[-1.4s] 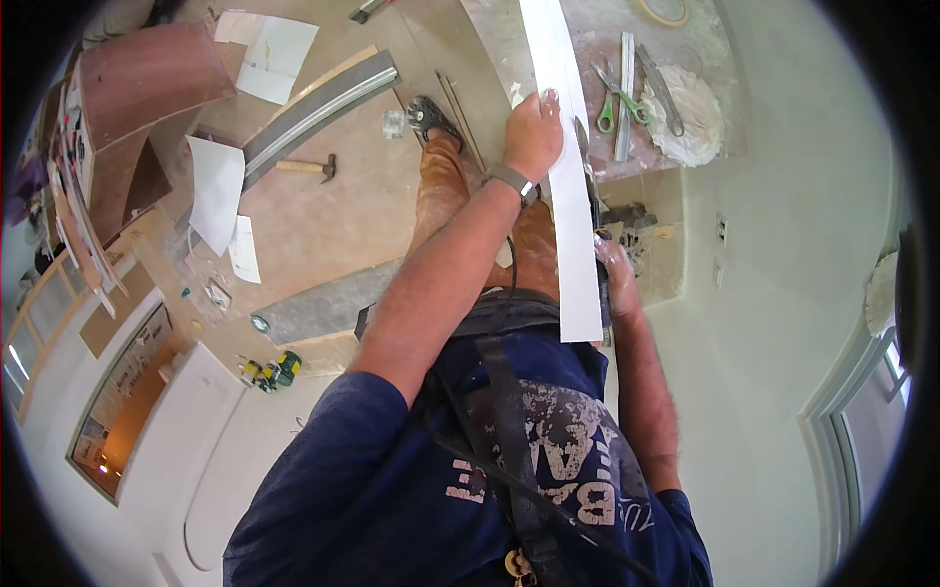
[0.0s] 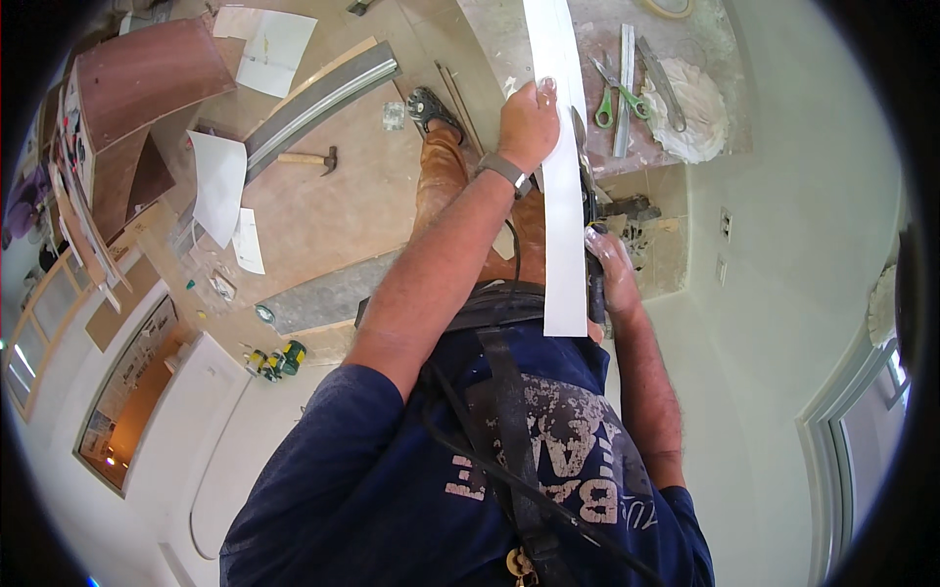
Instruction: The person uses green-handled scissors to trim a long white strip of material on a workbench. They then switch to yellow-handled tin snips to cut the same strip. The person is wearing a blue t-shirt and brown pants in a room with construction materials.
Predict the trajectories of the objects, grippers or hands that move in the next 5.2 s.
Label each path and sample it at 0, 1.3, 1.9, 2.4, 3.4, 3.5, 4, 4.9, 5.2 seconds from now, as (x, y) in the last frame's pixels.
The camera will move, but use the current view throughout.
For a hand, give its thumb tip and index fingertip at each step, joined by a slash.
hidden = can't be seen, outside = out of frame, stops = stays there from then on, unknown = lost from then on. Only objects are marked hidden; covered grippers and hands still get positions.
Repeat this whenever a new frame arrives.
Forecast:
long white strip: (561, 125) (554, 131) (551, 133) (549, 131) (560, 129) (561, 130) (561, 129) (538, 44) (538, 44)
yellow-handled tin snips: (589, 198) (581, 202) (587, 198) (583, 200) (585, 197) (585, 198) (585, 195) (611, 185) hidden
left hand: (551, 84)/(547, 100) (547, 91)/(541, 108) (549, 90)/(544, 108) (550, 90)/(544, 108) (556, 90)/(550, 106) (556, 90)/(550, 108) (556, 92)/(550, 110) (366, 298)/(378, 300) (485, 330)/(492, 330)
right hand: (592, 238)/(580, 232) (581, 241)/(570, 233) (585, 243)/(564, 243) (581, 240)/(568, 235) (581, 232)/(564, 231) (580, 232)/(565, 231) (581, 233)/(567, 224) (556, 131)/(538, 130) (479, 134)/(468, 139)

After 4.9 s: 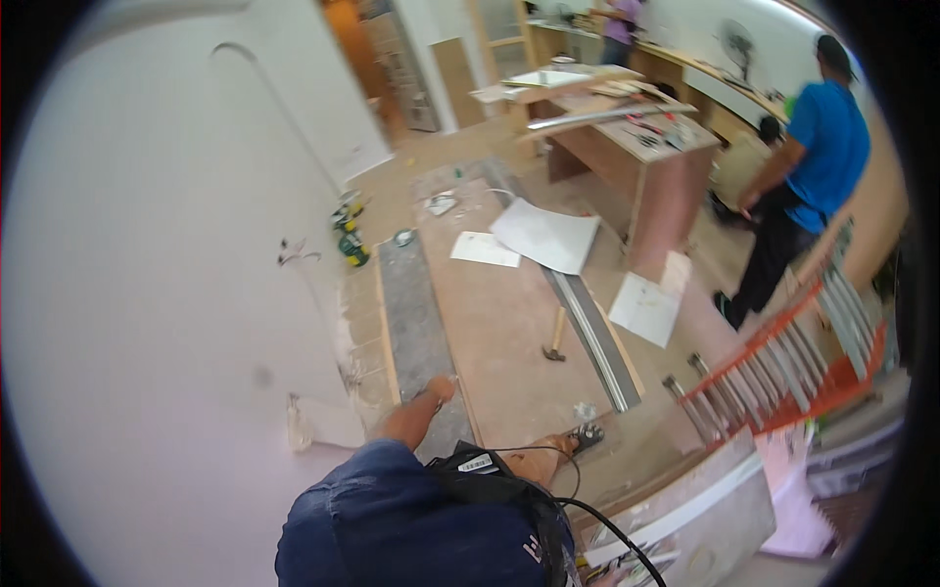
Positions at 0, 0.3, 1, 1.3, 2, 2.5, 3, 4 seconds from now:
long white strip: (679, 518) (679, 518) (679, 518) (679, 518) (679, 518) (679, 518) (672, 533) (667, 540)
left hand: (456, 388)/(448, 396) (404, 483)/(400, 487) (570, 337)/(579, 330) outside (713, 447)/(707, 442) (636, 510)/(619, 518) (645, 528)/(630, 526) (650, 531)/(638, 534)
right hand: (617, 530)/(612, 520) (617, 491)/(608, 484) (632, 478)/(621, 473) (632, 496)/(621, 489) (594, 567)/(584, 558) (582, 569)/(576, 558) (588, 569)/(580, 558) (590, 577)/(577, 568)

